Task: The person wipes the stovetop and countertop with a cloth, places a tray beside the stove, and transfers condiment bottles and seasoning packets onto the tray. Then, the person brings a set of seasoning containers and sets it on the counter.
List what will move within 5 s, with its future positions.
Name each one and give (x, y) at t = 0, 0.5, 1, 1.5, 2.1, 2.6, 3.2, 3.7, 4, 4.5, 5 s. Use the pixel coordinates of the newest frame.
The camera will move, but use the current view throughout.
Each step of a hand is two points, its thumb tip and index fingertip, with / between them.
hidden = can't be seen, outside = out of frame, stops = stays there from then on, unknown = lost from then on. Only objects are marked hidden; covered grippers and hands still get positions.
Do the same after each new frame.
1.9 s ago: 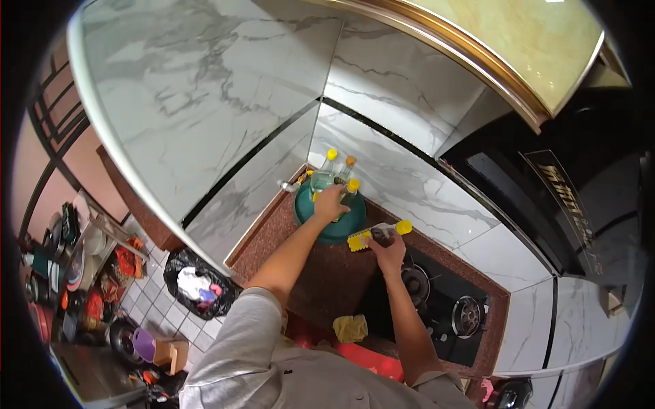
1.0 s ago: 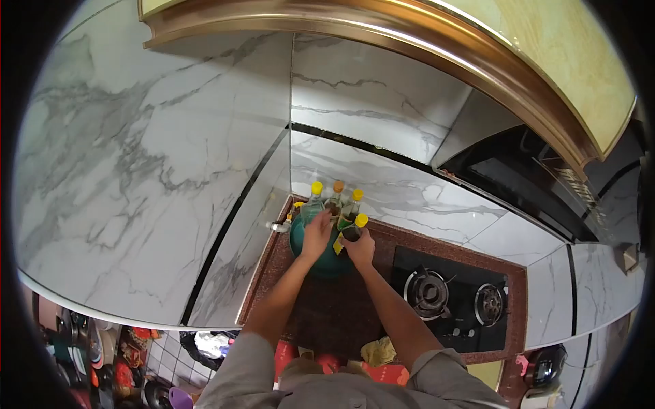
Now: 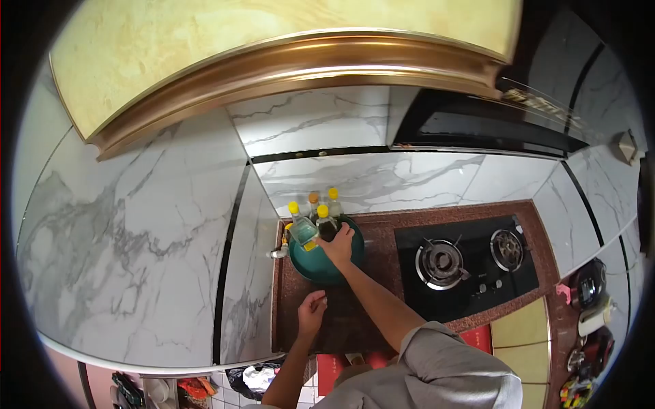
slim dark bottle with orange label and yellow cap: hidden hidden hidden hidden hidden hidden hidden hidden hidden (532, 373) (430, 302)
square glass bottle of dark sauce with yellow cap: hidden hidden (569, 388) (569, 388) (569, 388) (569, 388) (571, 388) (570, 387) (551, 381) (443, 402) (338, 342)
left hand: (324, 301)/(322, 293) (447, 344)/(448, 332) (528, 391)/(529, 384) (551, 394)/(550, 393) (567, 403)/(566, 402) unknown
right hand: (316, 240)/(343, 223) (459, 351)/(459, 347) outside outside unknown

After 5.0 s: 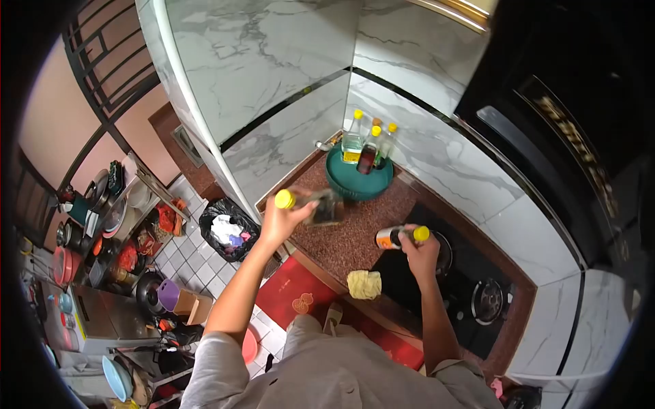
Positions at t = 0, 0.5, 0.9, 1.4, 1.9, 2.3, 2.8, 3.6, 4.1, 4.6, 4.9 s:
slim dark bottle with orange label and yellow cap: (400, 237) (370, 169) (358, 165) (356, 155) stops
square glass bottle of dark sauce with yellow cap: (312, 206) (341, 153) (339, 153) (340, 152) (339, 149) hidden hidden hidden hidden hidden hidden
left hand: (314, 207)/(308, 198) (348, 145)/(347, 139) (347, 145)/(347, 137) (348, 145)/(347, 136) (341, 153)/(338, 138) (380, 338)/(395, 327) outside unknown
right hand: (402, 236)/(406, 232) (367, 161)/(375, 164) (355, 154)/(362, 158) (354, 150)/(363, 149) (373, 229)/(375, 225) outside outside unknown

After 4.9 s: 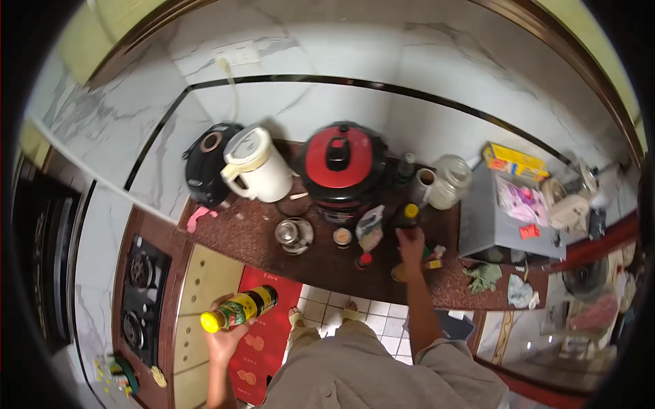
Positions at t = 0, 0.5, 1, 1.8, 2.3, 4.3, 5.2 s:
tall bottle with green and yellow label: (241, 308) (209, 342) (168, 394) outside (103, 388) hidden hidden
large dark soy sauce jug with red handle: (407, 220) (406, 226) (202, 311) (110, 355) (109, 350) stops
left hand: (252, 321)/(231, 297) (219, 350)/(202, 337) (171, 396)/(161, 390) outside (107, 386)/(104, 389) unknown
right hand: (398, 231)/(405, 226) (412, 228)/(414, 237) (198, 320)/(203, 317) (109, 353)/(110, 353) (110, 350)/(109, 348) unknown

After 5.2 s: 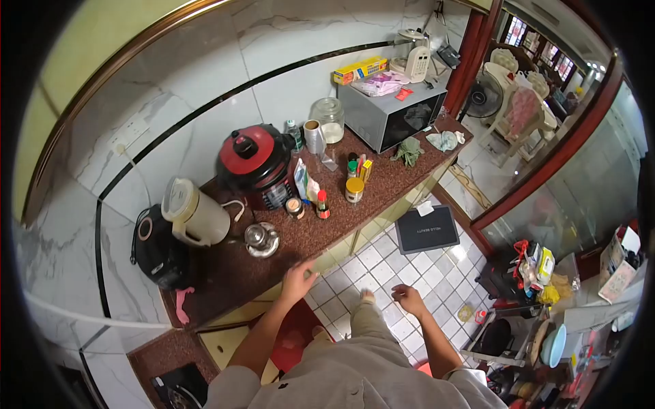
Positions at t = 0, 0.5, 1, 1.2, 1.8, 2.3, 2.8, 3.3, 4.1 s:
small bottle with red cap: (322, 206) (322, 206) (324, 209) (323, 211) (324, 211) (321, 215) (275, 344) outside hidden
jar with yellow lid: (354, 190) (355, 189) (360, 194) (376, 183) (374, 187) (367, 190) (320, 276) outside hidden
small yellow seasoning box: (365, 171) (365, 171) (365, 171) (365, 171) (369, 178) (365, 178) (308, 251) outside hidden
left hand: (317, 274)/(312, 262) (333, 211)/(318, 201) (334, 211)/(322, 203) (333, 214)/(322, 205) (334, 213)/(323, 206) (332, 218)/(320, 211) (290, 340)/(273, 337) outside unknown
right hand: (392, 294)/(393, 290) (355, 200)/(363, 181) (357, 203)/(362, 183) (377, 193)/(373, 173) (378, 194)/(369, 177) (370, 201)/(360, 180) (329, 287)/(308, 269) outside unknown

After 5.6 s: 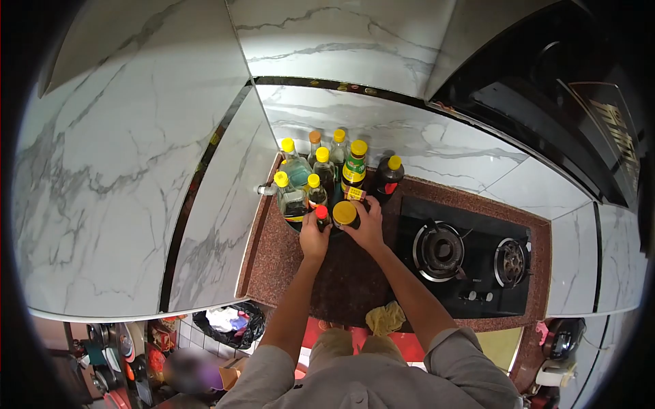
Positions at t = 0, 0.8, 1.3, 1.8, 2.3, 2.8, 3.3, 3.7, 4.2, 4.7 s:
slim dark bottle with orange label and yellow cap: (316, 192) (316, 192) (316, 192) (316, 192) (316, 190) (332, 190) stops
small bottle with red cap: (321, 217) (319, 217) (310, 226) (315, 219) (317, 217) (318, 215) (317, 211) stops
left hand: (330, 226)/(319, 213) (324, 227)/(312, 213) (318, 234)/(305, 220) (323, 231)/(312, 216) (325, 228)/(312, 216) (324, 224)/(316, 227) (325, 219)/(319, 228) stops
right hand: (344, 227)/(354, 201) (336, 227)/(347, 204) (345, 213)/(355, 206) (346, 226)/(341, 212) (311, 195)/(320, 185) (324, 191)/(334, 184) (323, 191)/(332, 182) (326, 192)/(329, 176) (326, 190)/(332, 175) (332, 190)/(332, 173)

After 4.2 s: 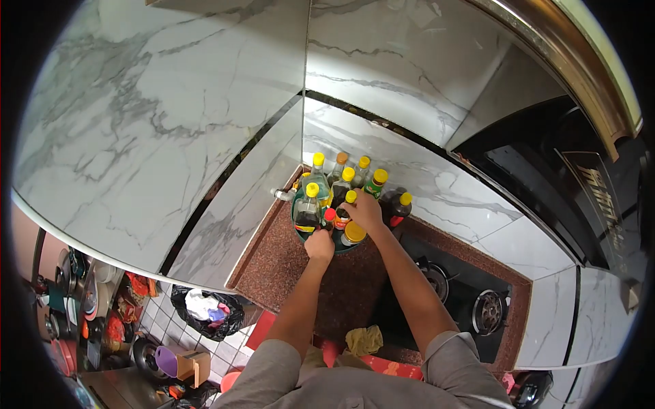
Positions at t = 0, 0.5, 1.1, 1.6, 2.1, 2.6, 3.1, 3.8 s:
small bottle with red cap: (327, 220) (330, 220) (330, 221) (330, 213) (330, 214) (330, 217) (354, 238) hidden
left hand: (331, 232)/(325, 239) (333, 232)/(325, 240) (333, 232)/(324, 240) (327, 236)/(324, 235) (327, 242)/(327, 235) (333, 245)/(332, 244) (341, 364)/(339, 363) outside
right hand: (343, 208)/(351, 196) (348, 209)/(351, 194) (373, 221)/(375, 213) (372, 220)/(368, 213) (354, 244)/(364, 238) (378, 318)/(382, 310) (396, 402)/(395, 402) outside

